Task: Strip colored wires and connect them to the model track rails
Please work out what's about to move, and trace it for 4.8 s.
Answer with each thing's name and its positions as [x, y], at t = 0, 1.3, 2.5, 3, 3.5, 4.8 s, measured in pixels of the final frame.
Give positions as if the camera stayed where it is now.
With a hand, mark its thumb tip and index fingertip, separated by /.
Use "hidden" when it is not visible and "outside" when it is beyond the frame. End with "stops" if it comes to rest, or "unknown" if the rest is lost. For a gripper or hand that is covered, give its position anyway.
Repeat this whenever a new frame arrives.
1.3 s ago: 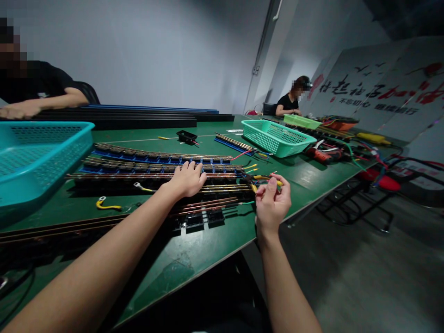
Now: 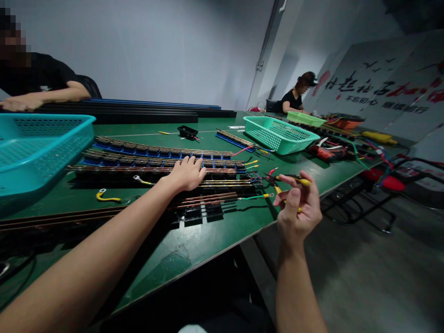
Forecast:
yellow and black needle-nose pliers: [283, 185] [257, 191] [279, 185] [265, 189] [275, 181] [266, 203]
right hand: [294, 188]/[300, 172] [246, 194]/[244, 189] [298, 181]/[289, 178] [257, 193]/[266, 177] [277, 179]/[285, 174] [273, 197]/[279, 192]

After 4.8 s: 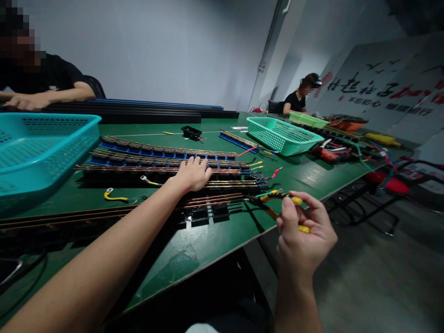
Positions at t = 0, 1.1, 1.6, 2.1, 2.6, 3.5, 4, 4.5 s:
yellow and black needle-nose pliers: [275, 203] [268, 209] [274, 205] [314, 194] [251, 140] [250, 145] [240, 156] hidden
right hand: [282, 199]/[287, 194] [263, 217]/[266, 209] [297, 205]/[300, 203] [333, 201]/[345, 196] [253, 132]/[253, 128] [252, 135]/[253, 133] [226, 153]/[231, 156] [220, 168]/[224, 169]

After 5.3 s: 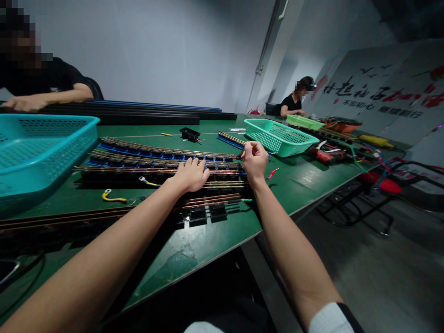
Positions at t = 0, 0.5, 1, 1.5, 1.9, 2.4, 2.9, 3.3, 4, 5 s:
yellow and black needle-nose pliers: hidden [266, 158] [261, 164] [249, 164] [237, 169] [259, 161] [266, 173] [253, 174] [251, 177] [254, 178]
right hand: [247, 142]/[246, 145] [281, 147]/[276, 145] [273, 148]/[267, 147] [252, 153]/[247, 164] [238, 163]/[238, 175] [269, 149]/[263, 153] [290, 163]/[280, 164] [259, 166]/[256, 171] [255, 172]/[251, 179] [263, 172]/[254, 174]

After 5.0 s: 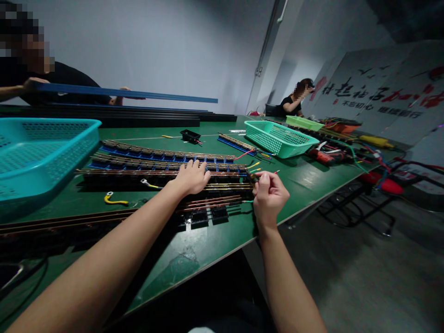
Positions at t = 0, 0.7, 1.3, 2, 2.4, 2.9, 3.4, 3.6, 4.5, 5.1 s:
yellow and black needle-nose pliers: [255, 180] [264, 181] [285, 190] [280, 191] [264, 189] [268, 185] [282, 185] [286, 186] [275, 205] [257, 212]
left hand: [209, 171]/[205, 164] [209, 171]/[205, 164] [209, 171]/[205, 163] [210, 171]/[205, 162] [211, 171]/[205, 163] [211, 170]/[205, 165] [210, 171]/[205, 163] [210, 171]/[205, 163] [212, 170]/[206, 163] [223, 179]/[215, 168]
right hand: [264, 174]/[255, 176] [287, 174]/[275, 176] [307, 182]/[289, 182] [294, 182]/[280, 186] [260, 193]/[257, 201] [272, 180]/[267, 185] [305, 171]/[297, 175] [310, 172]/[301, 176] [300, 197]/[289, 201] [253, 237]/[247, 243]

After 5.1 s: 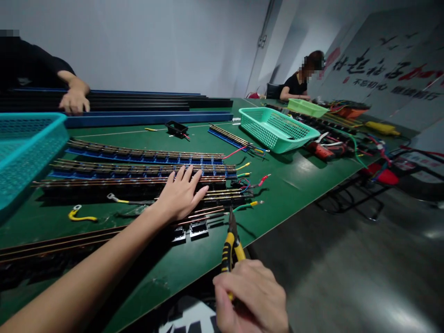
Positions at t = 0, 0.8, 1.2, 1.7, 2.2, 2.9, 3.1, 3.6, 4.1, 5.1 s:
yellow and black needle-nose pliers: [232, 246] [231, 233] [231, 228] [269, 227] [236, 148] [231, 154] [237, 152] [229, 155] [221, 158] [225, 157]
left hand: [206, 187]/[200, 170] [200, 235]/[209, 179] [202, 227]/[209, 174] [206, 223]/[207, 176] [205, 181]/[202, 163] [196, 151]/[194, 153] stops

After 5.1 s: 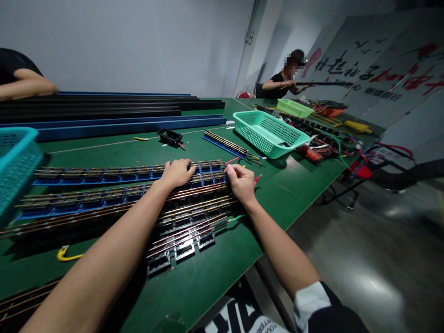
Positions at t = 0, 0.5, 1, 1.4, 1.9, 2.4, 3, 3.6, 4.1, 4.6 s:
yellow and black needle-nose pliers: [228, 173] [248, 177] [239, 179] [233, 184] [238, 183] [248, 180] [242, 196] [233, 199] [235, 200] [246, 196]
right hand: [228, 166]/[224, 173] [260, 174]/[249, 174] [239, 177]/[236, 182] [223, 189]/[227, 201] [237, 180]/[234, 187] [260, 175]/[253, 178] [249, 196]/[242, 200] [219, 214]/[219, 222] [230, 206]/[228, 200] [264, 193]/[256, 195]

